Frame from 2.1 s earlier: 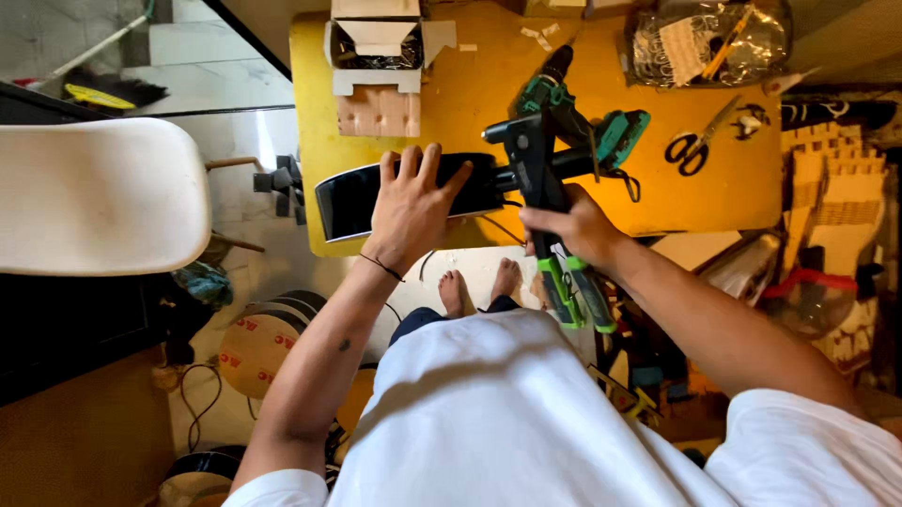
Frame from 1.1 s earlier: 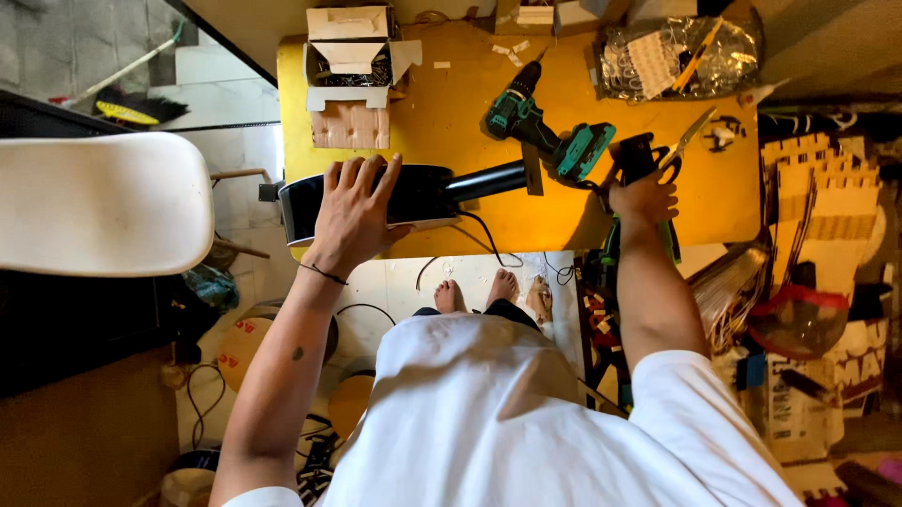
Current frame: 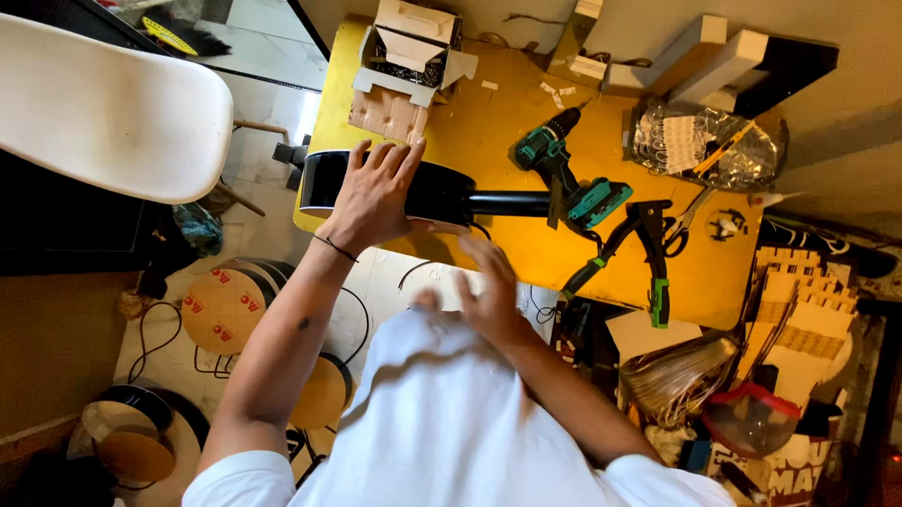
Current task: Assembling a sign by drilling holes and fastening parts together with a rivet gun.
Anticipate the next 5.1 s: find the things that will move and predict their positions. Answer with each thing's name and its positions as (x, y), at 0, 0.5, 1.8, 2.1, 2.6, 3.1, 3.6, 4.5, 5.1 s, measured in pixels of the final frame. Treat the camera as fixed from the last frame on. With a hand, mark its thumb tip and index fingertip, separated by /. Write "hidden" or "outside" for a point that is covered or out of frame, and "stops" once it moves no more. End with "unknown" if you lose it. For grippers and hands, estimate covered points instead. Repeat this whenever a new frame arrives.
round black sign with mounting arm: (399, 190) (390, 191) (391, 190) (401, 197) (396, 200) (401, 198) (402, 196) (408, 198) (437, 205)
left hand: (427, 230)/(422, 139) (418, 214)/(415, 127) (385, 223)/(371, 146) (391, 232)/(382, 154) (395, 226)/(407, 199) (397, 227)/(416, 202) (397, 225)/(415, 201) (399, 228)/(421, 203) (433, 232)/(462, 211)
right hand: (457, 270)/(456, 244) (416, 212)/(447, 169) (408, 237)/(406, 206) (432, 187)/(435, 161) (421, 194)/(424, 176) (425, 195)/(426, 177) (416, 193)/(416, 174) (419, 175)/(427, 143) (463, 193)/(462, 180)

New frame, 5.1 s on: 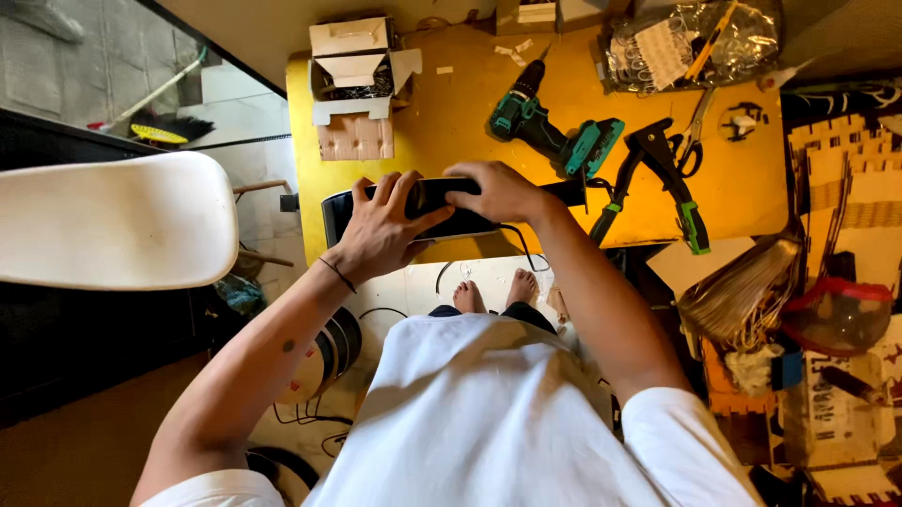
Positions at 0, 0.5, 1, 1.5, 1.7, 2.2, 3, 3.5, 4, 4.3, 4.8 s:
teal and black cordless drill: (545, 131) (545, 131) (545, 131) (545, 129) (543, 131) (626, 96) (569, 178) (561, 173) stops
round black sign with mounting arm: (423, 213) (427, 213) (429, 210) (417, 210) (410, 200) (408, 211) stops
left hand: (428, 239)/(447, 210) (435, 242)/(453, 215) (437, 242)/(460, 209) (426, 236)/(442, 209) (419, 226)/(430, 195) (426, 239)/(443, 202) (428, 237)/(445, 207) stops
right hand: (444, 192)/(441, 178) (450, 202)/(442, 199) (512, 90)/(521, 65) (526, 153)/(540, 103) (534, 154)/(538, 90) (613, 109)/(620, 94) (554, 205)/(544, 180) (542, 194)/(538, 187) (538, 187)/(528, 180) (535, 186)/(524, 180) (527, 185)/(519, 181)

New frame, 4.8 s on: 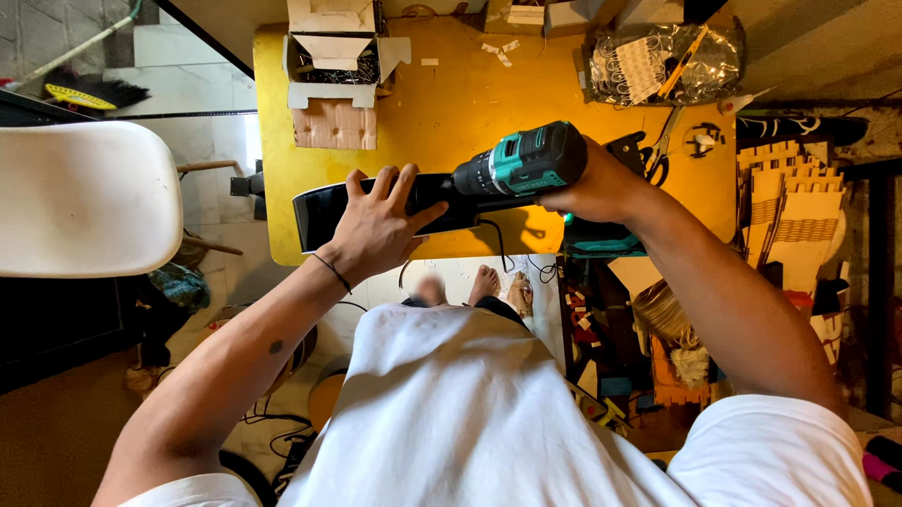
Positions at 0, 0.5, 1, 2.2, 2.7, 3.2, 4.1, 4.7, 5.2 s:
teal and black cordless drill: (560, 180) (563, 180) (561, 182) (562, 185) (585, 176) (606, 229) (538, 133) (527, 140) (522, 147)
left hand: (421, 237)/(441, 209) (422, 236)/(441, 209) (421, 239)/(442, 209) (422, 236)/(443, 207) (422, 236)/(441, 208) (420, 237)/(440, 208) (406, 237)/(428, 208) (401, 239)/(418, 172) (416, 245)/(423, 160)
right hand: (534, 193)/(528, 189) (541, 195)/(527, 184) (541, 200)/(536, 193) (533, 191)/(532, 191) (568, 216)/(565, 177) (584, 252)/(590, 199) (524, 151)/(533, 98) (518, 155)/(524, 119) (444, 296)/(445, 252)

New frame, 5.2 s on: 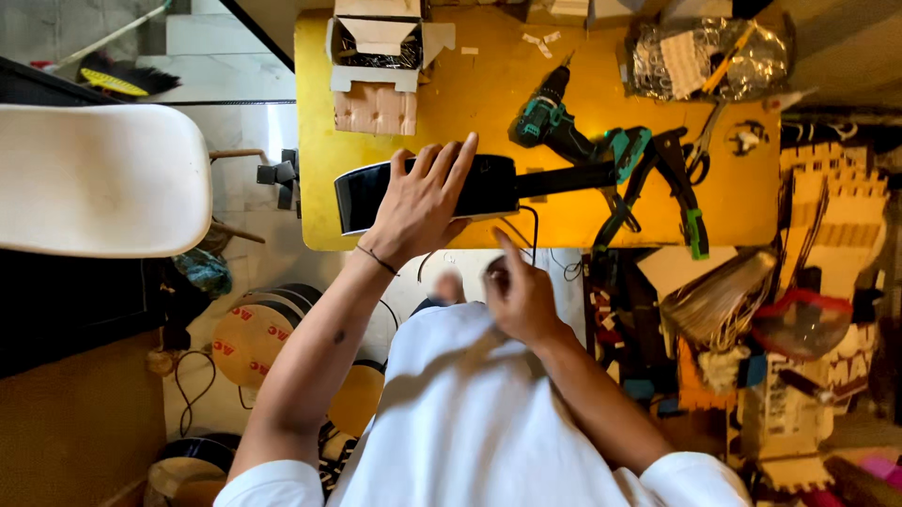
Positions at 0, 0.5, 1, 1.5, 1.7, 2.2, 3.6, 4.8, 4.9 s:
round black sign with mounting arm: (437, 190) (430, 191) (429, 194) (433, 195) (437, 196) (430, 196) (401, 193) stops
left hand: (460, 224)/(477, 135) (456, 189)/(475, 132) (469, 208)/(480, 131) (475, 216)/(487, 134) (477, 217)/(494, 133) (475, 218)/(476, 133) (430, 226)/(441, 185) stops
right hand: (485, 279)/(489, 233) (464, 219)/(492, 156) (475, 234)/(493, 165) (515, 179)/(512, 178) (503, 136)/(508, 166) (560, 138)/(560, 125) (418, 42)/(424, 41) (403, 54)/(414, 62) (405, 54)/(416, 60)

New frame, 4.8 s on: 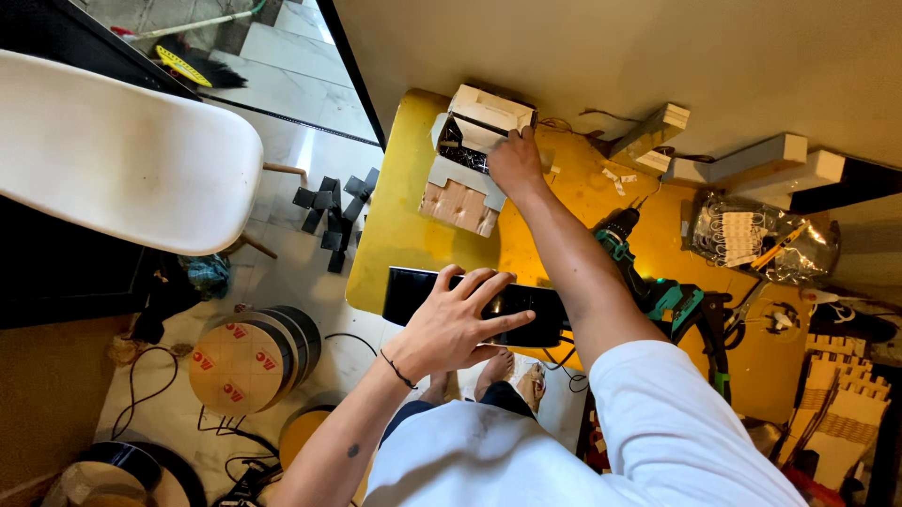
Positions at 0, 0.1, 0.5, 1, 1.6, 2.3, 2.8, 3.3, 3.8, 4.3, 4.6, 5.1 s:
black and green rivet gun: (709, 338) (709, 338) (709, 338) (709, 338) (709, 338) (709, 338) (709, 338) (706, 350) (875, 423) (620, 404) (615, 392) (626, 382)
round black sign with mounting arm: (482, 308) (483, 308) (485, 309) (492, 312) (493, 313) (501, 313) (540, 324) (544, 321) (512, 318) (504, 313) stops
small metal rivet: hidden hidden (530, 148) (564, 320) (555, 301) (558, 315) hidden hidden hidden hidden hidden hidden
left hand: (498, 348)/(531, 318) (498, 347)/(531, 318) (498, 350)/(535, 318) (506, 347)/(544, 317) (507, 348)/(530, 319) (512, 348)/(531, 319) (516, 348)/(550, 323) (526, 350)/(550, 318) (521, 353)/(548, 318) (527, 348)/(551, 319) (537, 347)/(563, 317) (542, 345)/(567, 317)
right hand: (495, 155)/(501, 163) (496, 155)/(504, 162) (527, 147)/(531, 139) (572, 329)/(573, 329) (547, 300)/(548, 301) (552, 318)/(583, 285) (693, 349)/(732, 359) (691, 327)/(741, 331) (890, 419)/outside (634, 402)/(634, 371) (616, 394)/(599, 350) (630, 385)/(615, 344)

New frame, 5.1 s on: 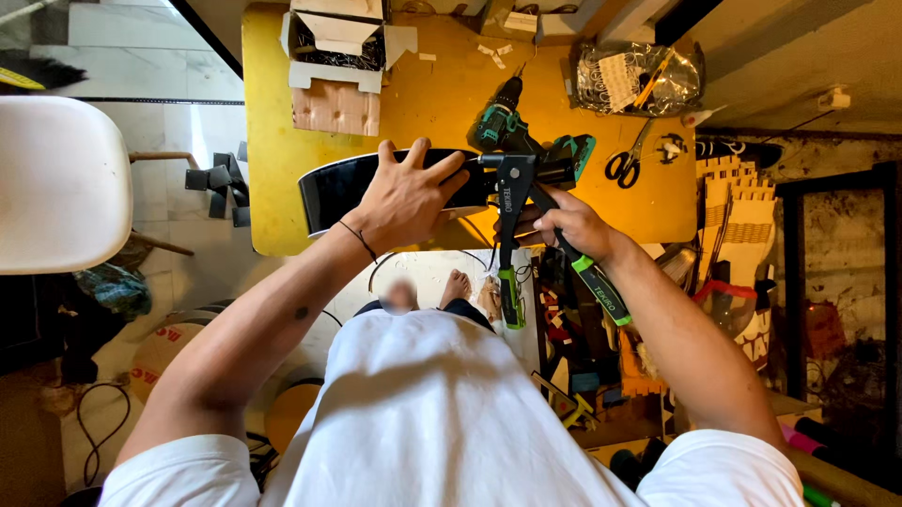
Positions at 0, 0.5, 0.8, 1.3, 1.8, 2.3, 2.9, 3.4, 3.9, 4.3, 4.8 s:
black and green rivet gun: (536, 225) (536, 220) (527, 217) (519, 224) (519, 223) (517, 224) (508, 228) (524, 219) (512, 226) stops
right hand: (538, 225)/(518, 195) (527, 220)/(507, 194) (515, 210)/(497, 199) (485, 235)/(491, 215) (509, 222)/(516, 206) (508, 233)/(506, 220) (484, 224)/(493, 227) (513, 224)/(504, 209) (487, 232)/(492, 222) (482, 228)/(492, 220) (496, 230)/(496, 220)

